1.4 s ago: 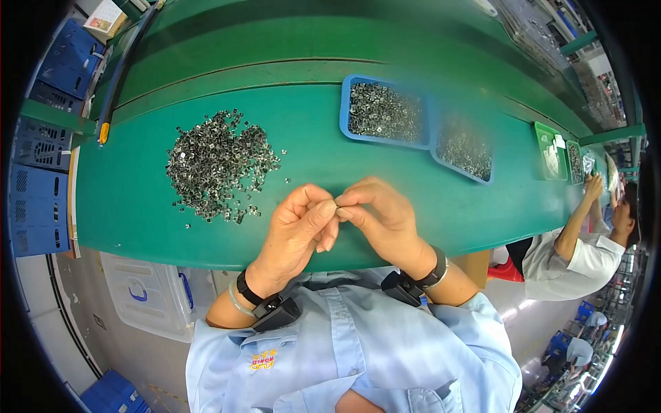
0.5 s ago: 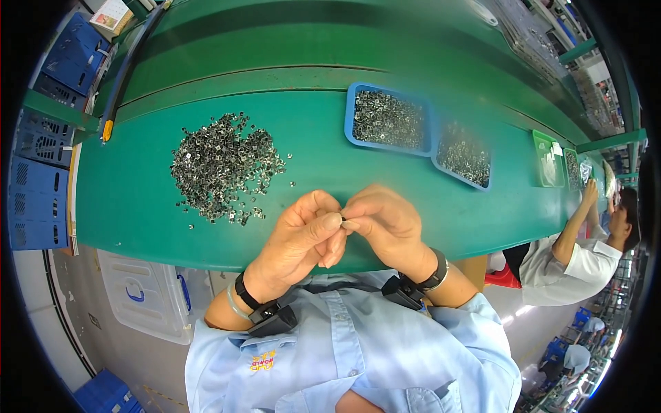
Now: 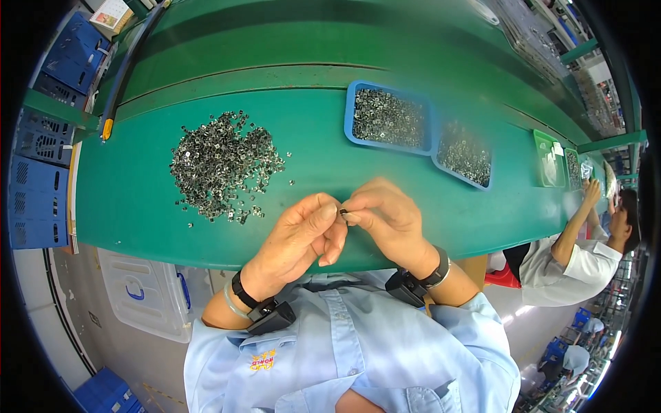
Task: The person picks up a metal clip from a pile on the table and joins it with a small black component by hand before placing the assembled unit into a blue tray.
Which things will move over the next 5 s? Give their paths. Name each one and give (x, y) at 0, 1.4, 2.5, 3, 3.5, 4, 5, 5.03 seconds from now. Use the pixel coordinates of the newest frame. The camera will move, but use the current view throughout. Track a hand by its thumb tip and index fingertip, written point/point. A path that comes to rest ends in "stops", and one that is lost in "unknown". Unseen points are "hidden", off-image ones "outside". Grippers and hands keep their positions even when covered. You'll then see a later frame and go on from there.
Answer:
small black and metal clip: (292, 182) (292, 182) (292, 182) (292, 182) (292, 182) (302, 196) (338, 216) (338, 217)
left hand: (326, 205)/(340, 220) (327, 200)/(335, 219) (332, 199)/(343, 220) (342, 215)/(344, 221) (333, 245)/(337, 246) (285, 203)/(294, 205) (327, 209)/(338, 211) (327, 211)/(337, 214)
right hand: (346, 217)/(349, 208) (344, 217)/(347, 208) (350, 211)/(347, 206) (355, 210)/(351, 203) (330, 173)/(326, 162) (312, 201)/(309, 189) (343, 222)/(347, 213) (343, 223)/(347, 215)

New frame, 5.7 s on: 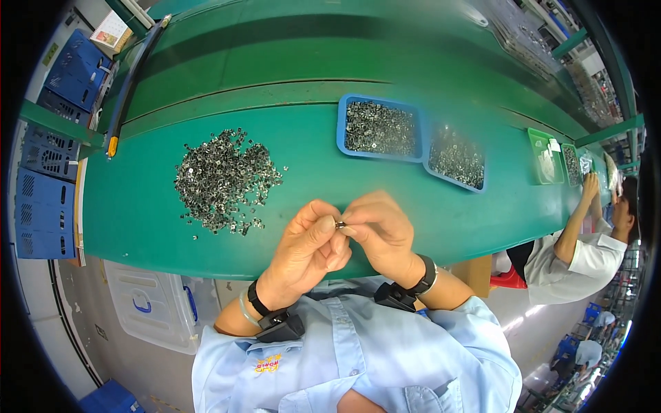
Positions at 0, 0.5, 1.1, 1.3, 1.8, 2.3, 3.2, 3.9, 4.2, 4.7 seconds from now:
small black and metal clip: (285, 168) (285, 168) (285, 168) (285, 168) (285, 168) (285, 168) (280, 167) (307, 201) (315, 206) (322, 211)
left hand: (323, 218)/(335, 220) (320, 220)/(332, 220) (325, 213)/(333, 222) (326, 213)/(334, 222) (323, 215)/(331, 222) (303, 213)/(314, 210) (295, 212)/(304, 207) (296, 201)/(311, 198) (304, 206)/(317, 202) (310, 208)/(321, 210)
right hand: (343, 229)/(347, 220) (340, 229)/(343, 222) (343, 228)/(347, 221) (342, 229)/(346, 222) (338, 227)/(340, 219) (364, 128)/(363, 120) (291, 168)/(290, 158) (317, 214)/(298, 184) (325, 213)/(320, 198) (330, 218)/(331, 205)

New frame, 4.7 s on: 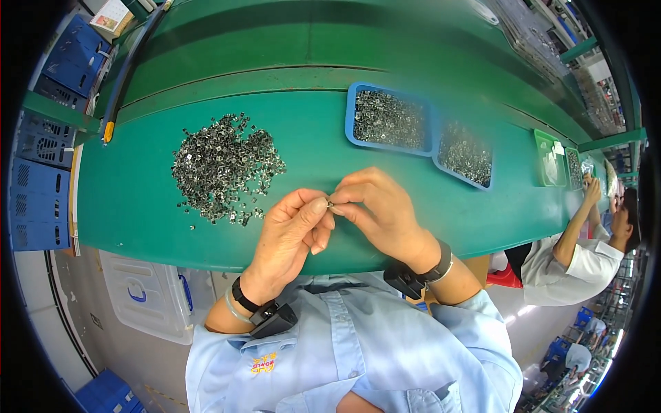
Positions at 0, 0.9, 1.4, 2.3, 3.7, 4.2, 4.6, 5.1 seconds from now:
small black and metal clip: (329, 203) (337, 208) (345, 210) (343, 223) hidden hidden hidden hidden
small black and metal clip: hidden hidden hidden hidden hidden hidden (313, 175) (320, 199)
left hand: (317, 199)/(328, 202) (325, 203)/(331, 206) (330, 203)/(335, 206) (328, 217)/(339, 216) (316, 205)/(328, 205) (302, 210)/(311, 208) unknown
right hand: (337, 211)/(339, 198) (342, 213)/(345, 204) (350, 213)/(354, 204) (348, 227)/(349, 219) (397, 129)/(393, 117) (322, 161)/(309, 154) (324, 179)/(321, 169) (328, 205)/(322, 193)

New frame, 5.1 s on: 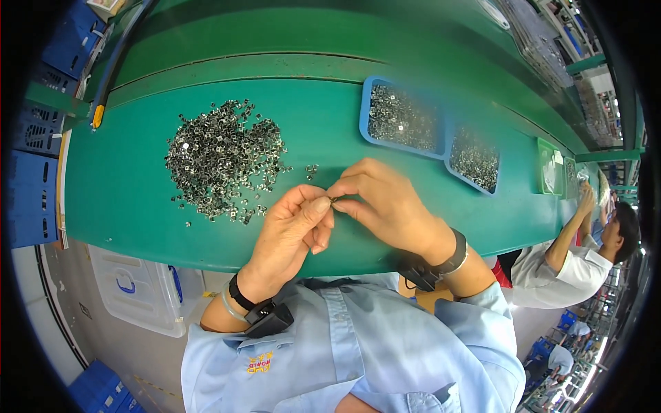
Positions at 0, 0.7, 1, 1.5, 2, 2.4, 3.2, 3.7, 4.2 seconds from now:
small black and metal clip: (333, 199) (347, 204) (349, 205) (348, 203) (349, 203) (347, 204) (348, 206) (351, 210) (347, 227)
left hand: (321, 200)/(331, 198) (332, 204)/(344, 200) (335, 204)/(346, 203) (335, 202)/(344, 198) (337, 202)/(347, 196) (336, 202)/(345, 201) (337, 201)/(344, 203) (340, 204)/(347, 208) (336, 219)/(340, 222)
right hand: (341, 207)/(336, 194) (353, 211)/(349, 197) (357, 210)/(356, 195) (352, 213)/(353, 195) (355, 211)/(356, 197) (353, 210)/(357, 197) (354, 214)/(357, 202) (357, 218)/(361, 207) (350, 230)/(357, 226)

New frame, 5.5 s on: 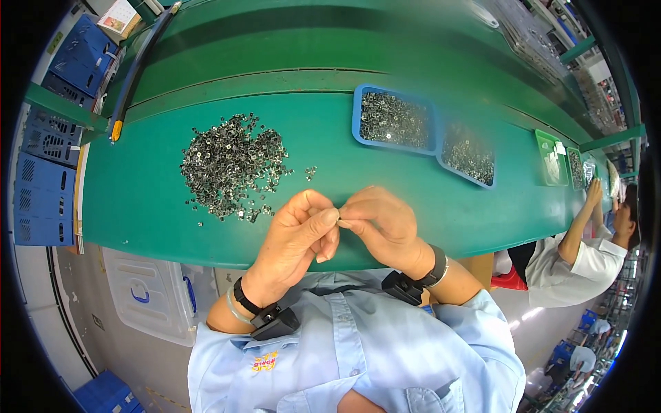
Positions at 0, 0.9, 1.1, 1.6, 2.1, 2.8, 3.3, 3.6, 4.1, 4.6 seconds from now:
small black and metal clip: hidden hidden hidden hidden hidden (330, 190) (339, 194) (337, 201) (331, 205) (336, 207)
left hand: (326, 209)/(330, 216) (334, 207)/(339, 219) (331, 204)/(337, 219) (337, 206)/(342, 219) (312, 214)/(322, 217) (318, 188)/(330, 193) (327, 191)/(344, 198) (327, 195)/(340, 200) (322, 200)/(333, 205) (323, 201)/(335, 200)
right hand: (343, 222)/(345, 216) (345, 222)/(350, 213) (347, 221)/(351, 214) (348, 218)/(352, 212) (372, 133)/(369, 122) (339, 196)/(335, 184) (345, 201)/(345, 187) (343, 207)/(344, 196) (340, 211)/(342, 202) (342, 213)/(345, 205)

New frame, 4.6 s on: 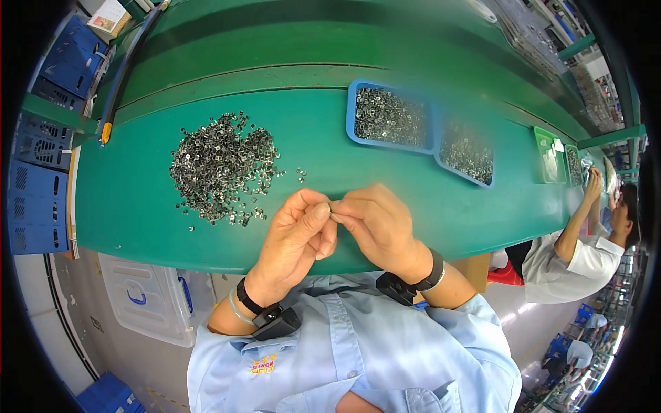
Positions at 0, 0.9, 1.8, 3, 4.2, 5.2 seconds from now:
small black and metal clip: hidden hidden hidden hidden (304, 171) (338, 205)
right hand: (337, 216)/(340, 208) (338, 225)/(340, 215) (334, 218)/(335, 209) (332, 220)/(330, 211) (314, 174)/(315, 165) (347, 213)/(345, 200)

